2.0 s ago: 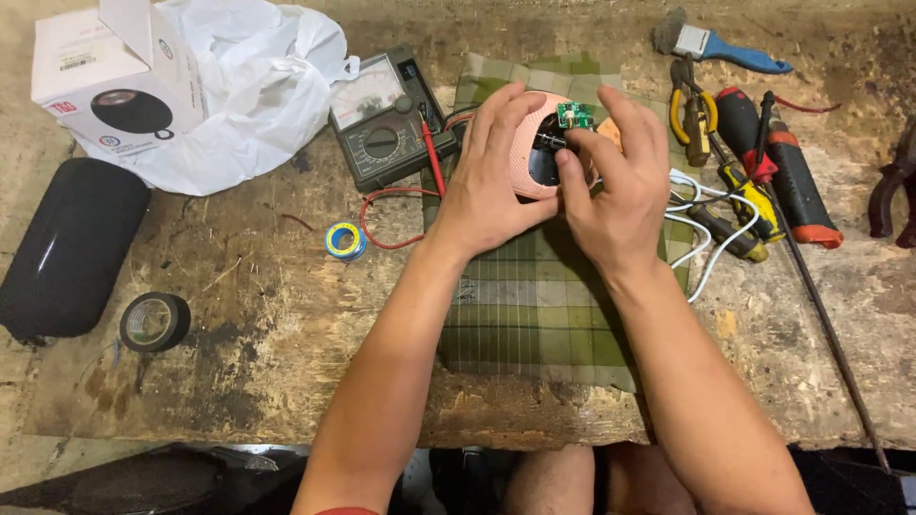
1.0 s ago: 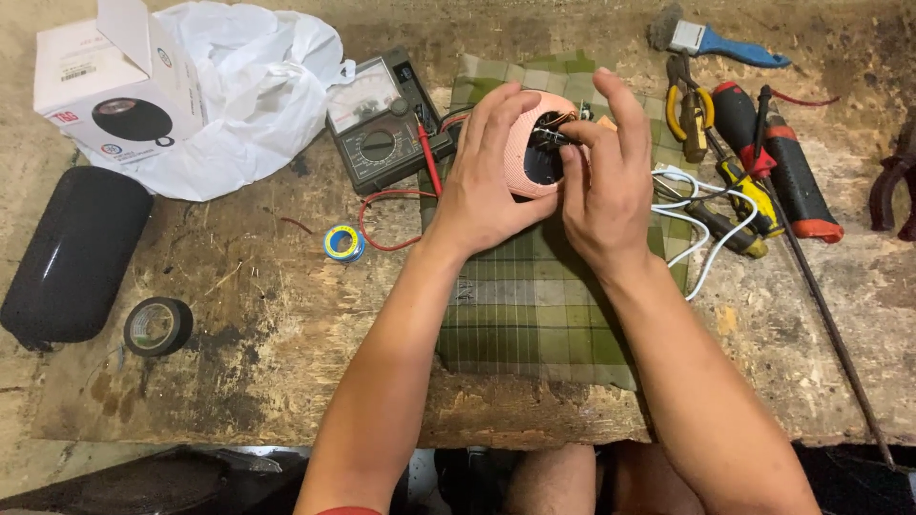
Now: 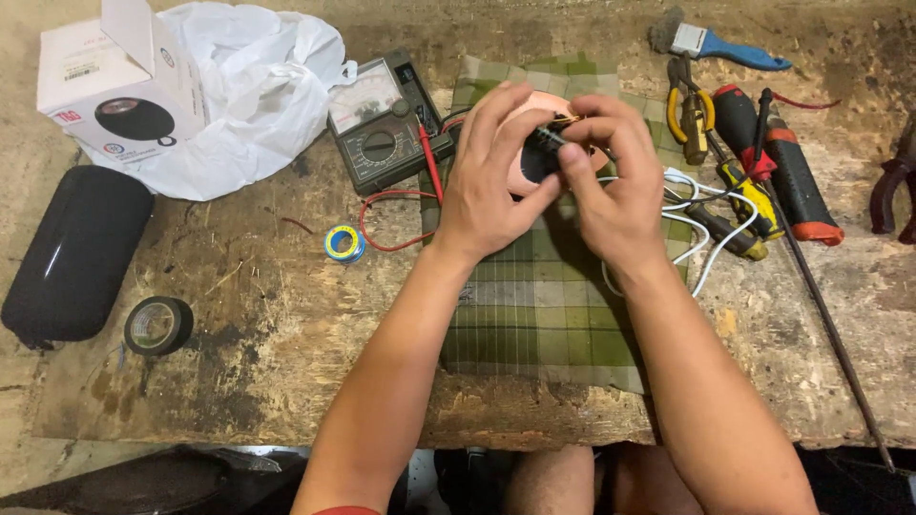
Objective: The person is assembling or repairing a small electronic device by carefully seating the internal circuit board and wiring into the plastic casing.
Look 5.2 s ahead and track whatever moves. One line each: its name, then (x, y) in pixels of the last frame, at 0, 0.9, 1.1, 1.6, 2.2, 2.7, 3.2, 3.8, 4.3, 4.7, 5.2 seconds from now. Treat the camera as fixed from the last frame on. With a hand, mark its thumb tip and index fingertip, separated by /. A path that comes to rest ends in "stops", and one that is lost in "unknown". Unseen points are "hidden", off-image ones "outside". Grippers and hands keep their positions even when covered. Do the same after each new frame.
small green circuit board: (567, 123) (568, 132) (569, 129) (554, 140) (567, 131) (570, 125) (572, 122) (560, 140) (549, 145) stops
larger green circuit board: (551, 139) (549, 169) (551, 167) (550, 167) (551, 166) (553, 156) (555, 153) (531, 188) (524, 181) stops
left hand: (558, 172)/(549, 117) (520, 159)/(538, 158) (530, 159)/(535, 151) (538, 151)/(548, 135) (554, 177)/(547, 140) (579, 168)/(549, 136) (571, 164)/(552, 132) (518, 139)/(516, 110) (510, 172)/(535, 134) (503, 170)/(526, 157) (507, 167)/(523, 148)
right hand: (570, 143)/(571, 136) (574, 143)/(561, 135) (584, 139)/(584, 113) (563, 146)/(564, 128) (578, 139)/(579, 136) (579, 134)/(586, 127) (579, 132)/(589, 121) (566, 146)/(563, 139) (565, 151)/(564, 146) (555, 152)/(556, 145) (556, 152)/(554, 149)

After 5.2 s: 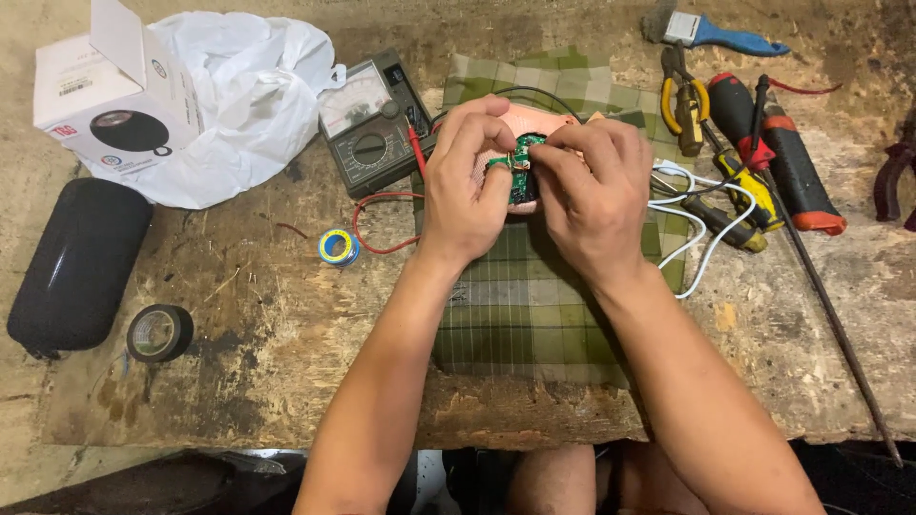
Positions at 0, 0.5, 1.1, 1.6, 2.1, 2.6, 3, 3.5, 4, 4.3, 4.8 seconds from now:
left hand: (492, 168)/(506, 148) (498, 167)/(518, 147) (500, 162)/(527, 140) (501, 163)/(526, 139) (503, 162)/(534, 136) (540, 160)/(536, 134) (530, 158)/(529, 132) (522, 164)/(520, 141) (516, 170)/(517, 147) (515, 162)/(515, 143) (512, 157)/(508, 141)
right hand: (539, 152)/(536, 148) (544, 154)/(539, 150) (550, 152)/(556, 129) (546, 153)/(551, 143) (550, 152)/(553, 139) (550, 153)/(561, 132) (546, 159)/(559, 129) (543, 163)/(553, 134) (542, 163)/(552, 132) (541, 162)/(551, 132) (544, 155)/(535, 140)

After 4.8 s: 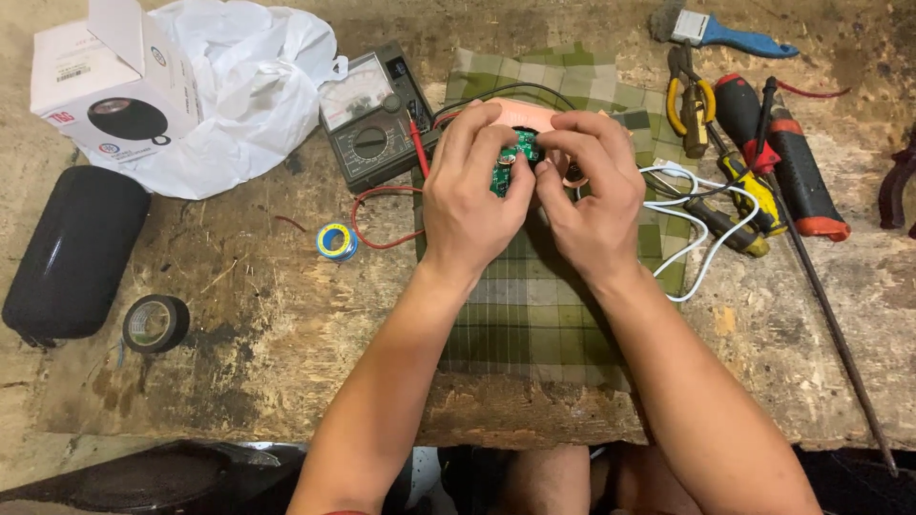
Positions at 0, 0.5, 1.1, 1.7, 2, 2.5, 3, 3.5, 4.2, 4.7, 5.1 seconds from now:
pink round speaker casing: (521, 147) (518, 148) (526, 147) (530, 145) (531, 146) (530, 148) (533, 147) (529, 147) (530, 147) (534, 140) (586, 123)
small green circuit board: (525, 143) (512, 145) (519, 145) (527, 141) (529, 143) (528, 145) (530, 148) (540, 147) (537, 146) (536, 124) (564, 102)
larger green circuit board: (502, 173) (495, 172) (501, 174) (504, 171) (507, 174) (506, 175) (510, 178) (509, 180) (513, 176) (512, 152) (544, 137)
left hand: (517, 155)/(513, 139) (522, 159)/(499, 128) (527, 162)/(513, 137) (530, 163)/(518, 141) (532, 165)/(525, 140) (522, 167)/(516, 147) (524, 166)/(528, 144) (521, 165)/(525, 143) (525, 166)/(523, 145) (568, 191)/(522, 95) (615, 174)/(550, 76)
right hand: (550, 154)/(541, 139) (547, 155)/(525, 140) (544, 151)/(532, 139) (547, 150)/(541, 136) (548, 149)/(542, 133) (546, 151)/(544, 134) (547, 151)/(546, 132) (547, 156)/(568, 130) (544, 151)/(550, 139) (623, 128)/(627, 93) (815, 145)/(831, 130)

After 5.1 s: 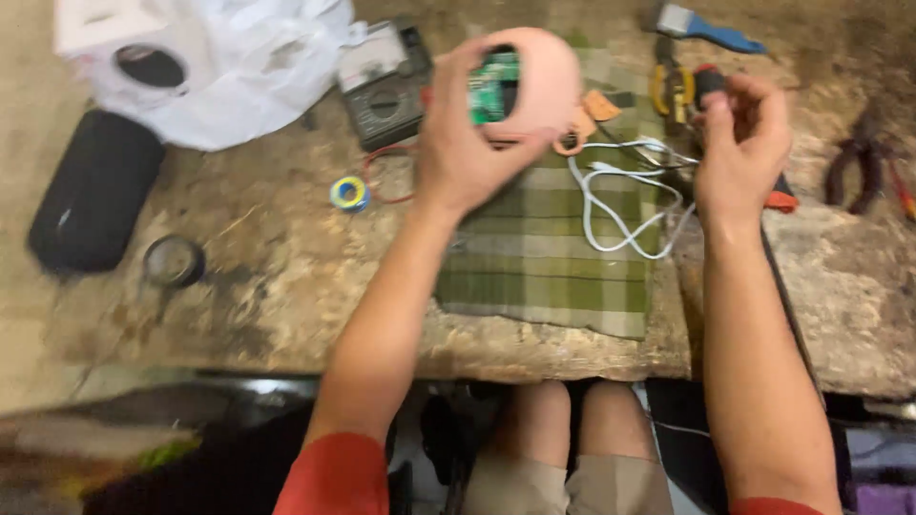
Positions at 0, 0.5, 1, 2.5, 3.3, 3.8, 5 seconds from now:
pink round speaker casing: (521, 86) (689, 168) (434, 141) (475, 159) (483, 158) (475, 160) (483, 160)
small green circuit board: (499, 67) (691, 156) (429, 126) (485, 148) (490, 148) (489, 149) (497, 147)
larger green circuit board: (485, 100) (665, 182) (407, 156) (455, 171) (462, 173) (462, 173) (477, 175)
small orange cover flap: (600, 106) (600, 106) (600, 106) (556, 98) (563, 87) (570, 92) (570, 92)
left hand: (550, 131)/(485, 43) (705, 233)/(677, 117) (475, 181)/(369, 102) (507, 210)/(434, 111) (516, 212)/(466, 137) (515, 210)/(465, 129) (514, 209)/(483, 135)
right hand: (719, 98)/(730, 83) (739, 172)/(752, 164) (629, 132)/(601, 144) (566, 91)/(544, 80) (552, 115)/(546, 110) (502, 159)/(501, 143) (511, 157)/(514, 141)

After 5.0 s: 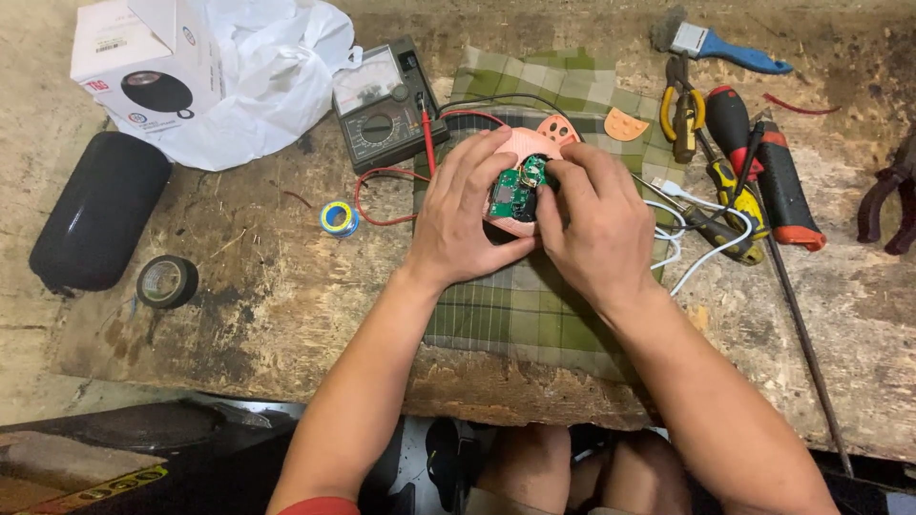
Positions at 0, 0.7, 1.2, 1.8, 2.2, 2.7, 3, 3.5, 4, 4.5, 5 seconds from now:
pink round speaker casing: (518, 182) (518, 183) (518, 182) (522, 182) (527, 181) (498, 190) (504, 182) (513, 182) stops
small green circuit board: (534, 170) (530, 172) (523, 171) (528, 173) (542, 175) (505, 181) (536, 162) (540, 166) (537, 169) (537, 163) (558, 152)
larger green circuit board: (510, 196) (504, 194) (508, 193) (519, 192) (523, 189) (488, 200) (499, 190) (504, 192) stops
left hand: (543, 235)/(520, 157) (543, 239)/(514, 152) (545, 239)/(494, 140) (550, 231)/(506, 146) (555, 236)/(512, 153) (526, 250)/(485, 165) (535, 239)/(497, 160) (545, 239)/(507, 160) (545, 238)/(510, 159) (547, 238)/(513, 162) (547, 234)/(507, 158)
right hand: (547, 183)/(552, 167) (542, 185)/(548, 165) (535, 185)/(536, 169) (542, 187)/(544, 168) (547, 183)/(556, 180) (523, 186)/(520, 195) (549, 168)/(549, 166) (547, 173)/(542, 169) (543, 175)/(539, 170) (543, 177)/(540, 177) (569, 161)/(568, 135)

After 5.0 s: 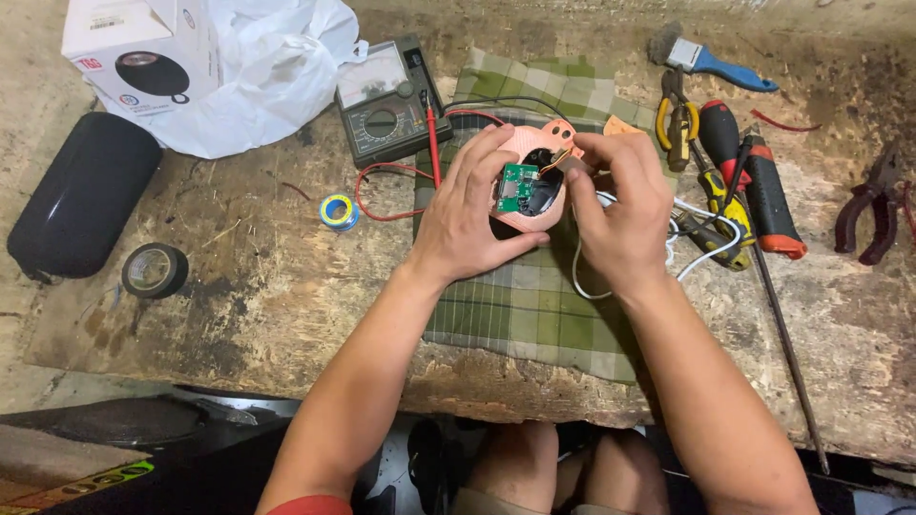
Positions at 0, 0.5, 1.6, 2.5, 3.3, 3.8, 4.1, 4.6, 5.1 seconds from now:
pink round speaker casing: (524, 179) (523, 180) (510, 164) (501, 158) (499, 159) (500, 160) (504, 163) (517, 172) (519, 170)
small green circuit board: (568, 153) (561, 159) (565, 148) (543, 112) (540, 112) (543, 114) (547, 121) (549, 128) (571, 134)
larger green circuit board: (517, 187) (519, 190) (505, 149) (491, 136) (489, 137) (494, 141) (507, 151) (543, 154) (539, 154)
pink perforated panel with loop: (560, 134) (560, 134) (560, 134) (568, 173) (593, 133) (581, 145) (578, 145) (570, 141) hidden
left hand: (552, 233)/(519, 157) (552, 236)/(522, 161) (539, 209)/(480, 135) (526, 194)/(460, 122) (529, 201)/(459, 126) (535, 199)/(474, 121) (543, 212)/(487, 127) (552, 221)/(507, 133) (551, 220)/(505, 130)
right hand: (578, 162)/(580, 136) (571, 166)/(579, 138) (573, 173)/(584, 170) (556, 191)/(576, 149) (589, 160)/(625, 116) (578, 170)/(603, 130) (575, 161)/(582, 132) (566, 164)/(560, 147) (566, 154)/(552, 143)

